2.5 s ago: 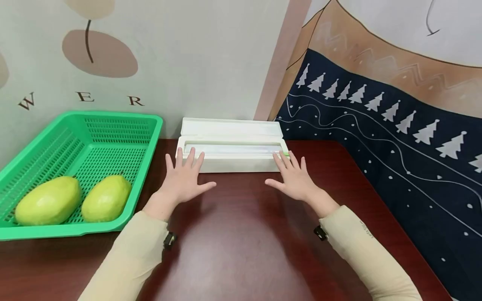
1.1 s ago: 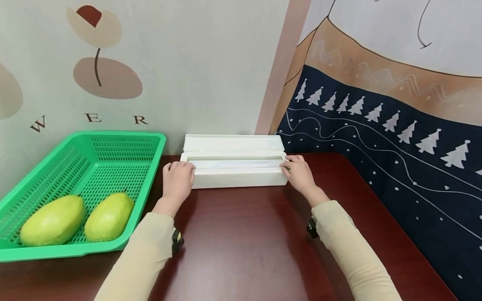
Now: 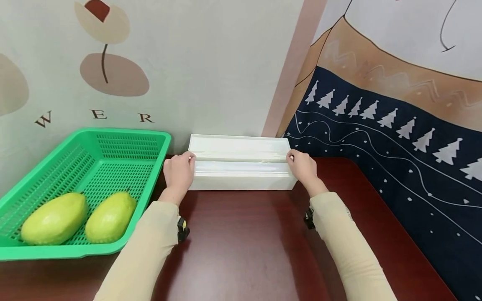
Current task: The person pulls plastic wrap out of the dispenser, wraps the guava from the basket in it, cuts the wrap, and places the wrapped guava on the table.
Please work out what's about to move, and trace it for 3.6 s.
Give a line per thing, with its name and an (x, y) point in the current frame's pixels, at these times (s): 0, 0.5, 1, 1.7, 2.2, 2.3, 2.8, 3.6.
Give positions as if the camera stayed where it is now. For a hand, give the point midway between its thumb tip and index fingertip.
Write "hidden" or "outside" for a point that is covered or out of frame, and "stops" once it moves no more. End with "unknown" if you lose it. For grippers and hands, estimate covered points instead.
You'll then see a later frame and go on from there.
clear plastic wrap sheet: (241, 163) (241, 162) (241, 158) (240, 153) (240, 147) (240, 145) (242, 137) (244, 125)
left hand: (187, 157) (190, 154) (185, 148) (179, 136) (175, 124) (174, 122) (169, 109) (161, 92)
right hand: (282, 158) (280, 155) (284, 149) (292, 139) (298, 129) (299, 127) (306, 114) (319, 97)

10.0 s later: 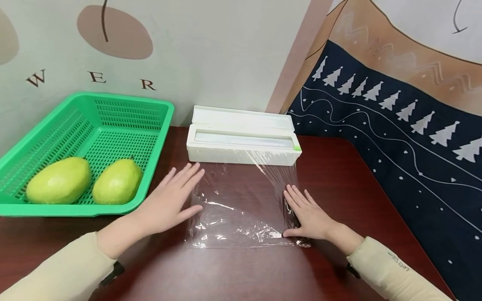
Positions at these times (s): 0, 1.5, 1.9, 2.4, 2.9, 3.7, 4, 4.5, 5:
green guava: (117, 182) (120, 173) (119, 158) (156, 148) (203, 162) (242, 190) (243, 197) (241, 198) (238, 198)
left hand: (195, 189) (114, 166) (112, 148) (150, 142) (197, 158) (236, 188) (236, 196) (235, 196) (217, 196)

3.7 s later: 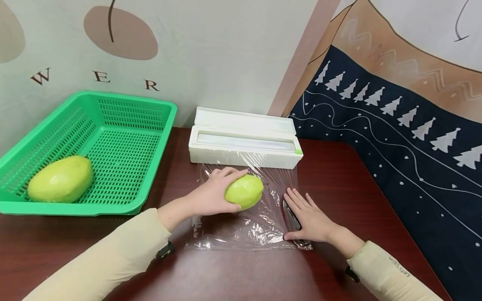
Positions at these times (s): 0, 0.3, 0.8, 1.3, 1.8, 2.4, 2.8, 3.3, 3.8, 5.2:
clear plastic wrap sheet: (250, 212) (250, 212) (250, 212) (250, 212) (240, 197) (234, 197) (232, 195) (248, 194) (251, 193) (256, 175)
green guava: (244, 191) (245, 198) (243, 200) (239, 200) (239, 200) (239, 200) (239, 200) (239, 200) (239, 200) (236, 174)
left hand: (238, 190) (237, 198) (236, 198) (219, 198) (190, 246) (187, 243) (183, 240) (182, 235) (186, 228) (194, 164)

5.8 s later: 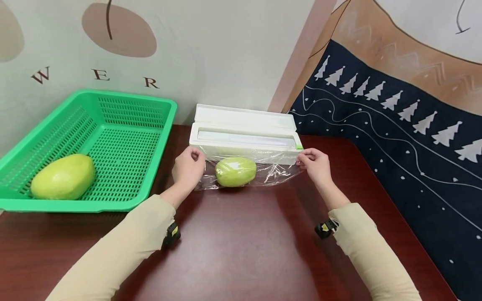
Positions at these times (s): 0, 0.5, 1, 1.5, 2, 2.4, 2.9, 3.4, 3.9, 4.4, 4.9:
clear plastic wrap sheet: (250, 169) (243, 170) (240, 166) (245, 164) (246, 162) stops
green guava: (236, 171) (233, 176) (235, 173) (238, 169) (239, 167) (239, 166) (238, 165) stops
left hand: (194, 154) (196, 157) (224, 167) (229, 170) (229, 168) (226, 166) (225, 162) stops
right hand: (293, 155) (238, 183) (238, 175) (242, 169) (241, 169) (242, 168) (243, 167) (243, 166) (244, 164) stops

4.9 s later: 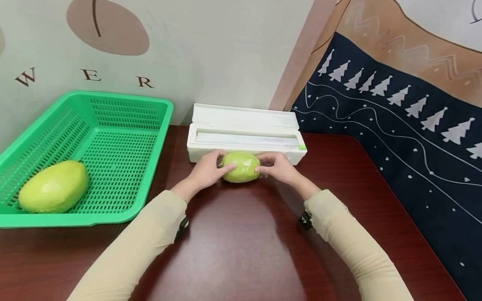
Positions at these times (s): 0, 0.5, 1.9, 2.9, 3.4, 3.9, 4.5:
clear plastic wrap sheet: (246, 164) (245, 164) (272, 169) stops
green guava: (240, 166) (239, 168) (259, 174) (259, 174) (259, 174) (259, 174) hidden
left hand: (225, 161) (224, 163) (242, 145) (284, 130) (290, 130) (289, 132) (296, 148)
right hand: (248, 165) (249, 165) (274, 152) (288, 144) stops

